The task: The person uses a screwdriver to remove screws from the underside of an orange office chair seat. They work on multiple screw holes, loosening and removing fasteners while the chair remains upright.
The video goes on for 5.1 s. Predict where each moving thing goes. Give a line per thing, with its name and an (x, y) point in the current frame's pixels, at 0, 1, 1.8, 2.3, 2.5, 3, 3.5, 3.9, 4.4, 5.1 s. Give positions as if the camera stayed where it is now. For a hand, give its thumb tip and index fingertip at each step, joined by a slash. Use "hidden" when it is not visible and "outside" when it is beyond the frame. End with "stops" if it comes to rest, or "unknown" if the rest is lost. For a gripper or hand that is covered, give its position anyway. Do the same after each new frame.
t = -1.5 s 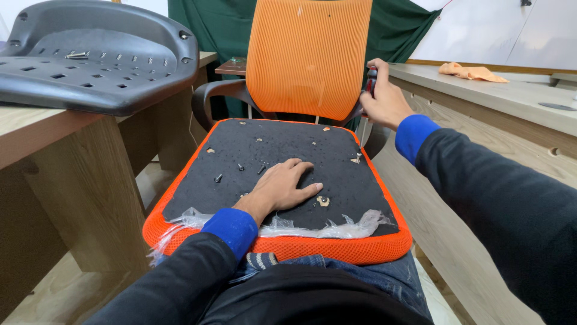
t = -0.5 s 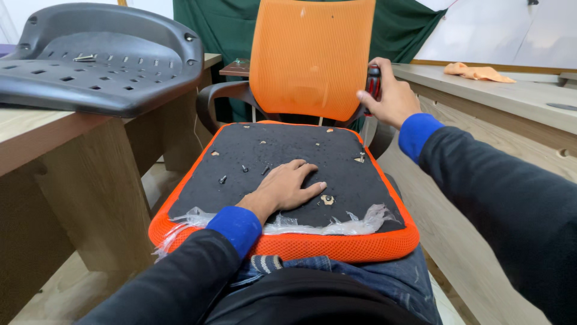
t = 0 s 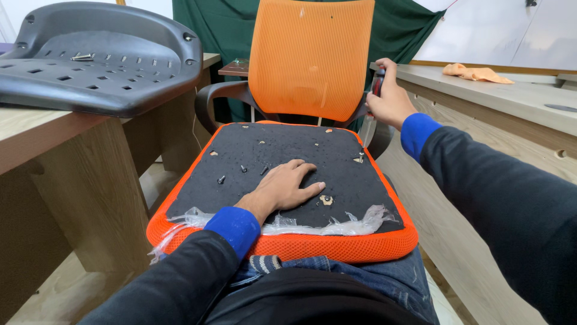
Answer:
right hand: (368, 96)/(379, 61) (356, 99)/(367, 65) (360, 92)/(371, 58) (364, 96)/(372, 63) (359, 92)/(370, 58) (374, 90)/(383, 64) (365, 98)/(377, 63) (370, 100)/(380, 67) (361, 97)/(372, 61) (362, 98)/(374, 62)

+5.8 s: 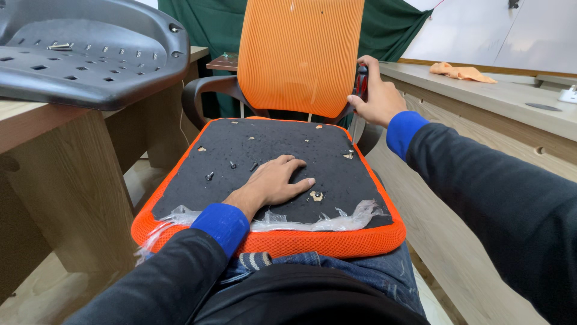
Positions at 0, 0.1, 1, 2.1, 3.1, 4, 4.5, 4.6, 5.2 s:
right hand: (352, 98)/(361, 61) (356, 93)/(366, 57) (364, 95)/(375, 63) (363, 97)/(372, 64) (351, 94)/(363, 58) (360, 93)/(369, 61) (353, 94)/(364, 62) (348, 92)/(361, 57) (361, 94)/(372, 62)

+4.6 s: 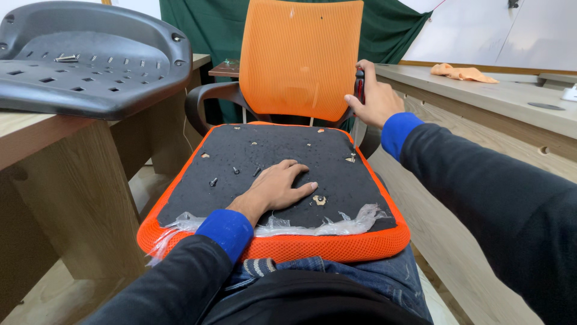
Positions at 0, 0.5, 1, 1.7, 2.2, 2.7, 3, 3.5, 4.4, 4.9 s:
right hand: (349, 96)/(361, 61) (363, 98)/(372, 66) (358, 102)/(365, 67) (349, 96)/(355, 61) (350, 100)/(355, 65) (352, 101)/(364, 62) (361, 103)/(372, 67) (350, 101)/(358, 64) (345, 103)/(357, 61) (354, 105)/(360, 68)

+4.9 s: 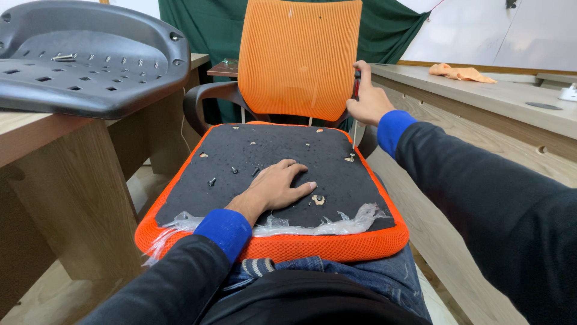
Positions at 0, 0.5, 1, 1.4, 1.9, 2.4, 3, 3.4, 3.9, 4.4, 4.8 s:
red and black screwdriver: (356, 92) (356, 92) (354, 92) (365, 94) (365, 94) (361, 92) (369, 93) (378, 97) (369, 94) (357, 92) (355, 93)
right hand: (353, 104)/(359, 67) (352, 102)/(360, 64) (347, 103)/(357, 63) (359, 106)/(371, 66) (356, 103)/(368, 65) (351, 100)/(364, 62) (364, 104)/(376, 66) (365, 103)/(385, 66) (361, 100)/(373, 63) (355, 103)/(363, 65) (349, 103)/(357, 63)

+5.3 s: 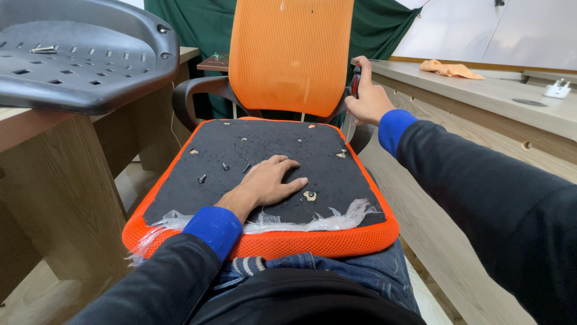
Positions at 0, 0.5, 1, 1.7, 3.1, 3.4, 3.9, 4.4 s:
right hand: (350, 102)/(358, 62) (356, 101)/(369, 59) (357, 102)/(371, 64) (350, 99)/(358, 61) (339, 99)/(351, 58) (348, 97)/(357, 62) (345, 97)/(357, 58) (352, 94)/(365, 60)

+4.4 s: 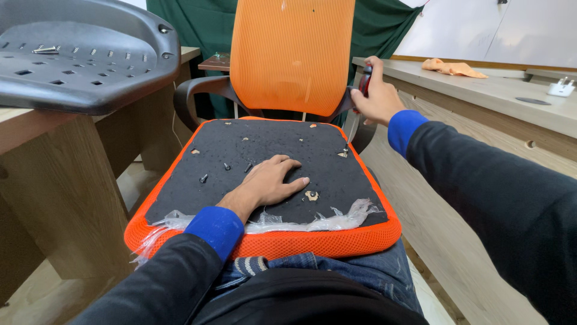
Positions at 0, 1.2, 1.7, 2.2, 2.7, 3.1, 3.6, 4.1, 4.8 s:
right hand: (354, 93)/(367, 58) (360, 96)/(377, 61) (355, 101)/(367, 60) (350, 97)/(365, 58) (349, 95)/(358, 59) (348, 97)/(360, 57) (357, 98)/(367, 61) (358, 97)/(371, 62) (345, 92)/(354, 59)

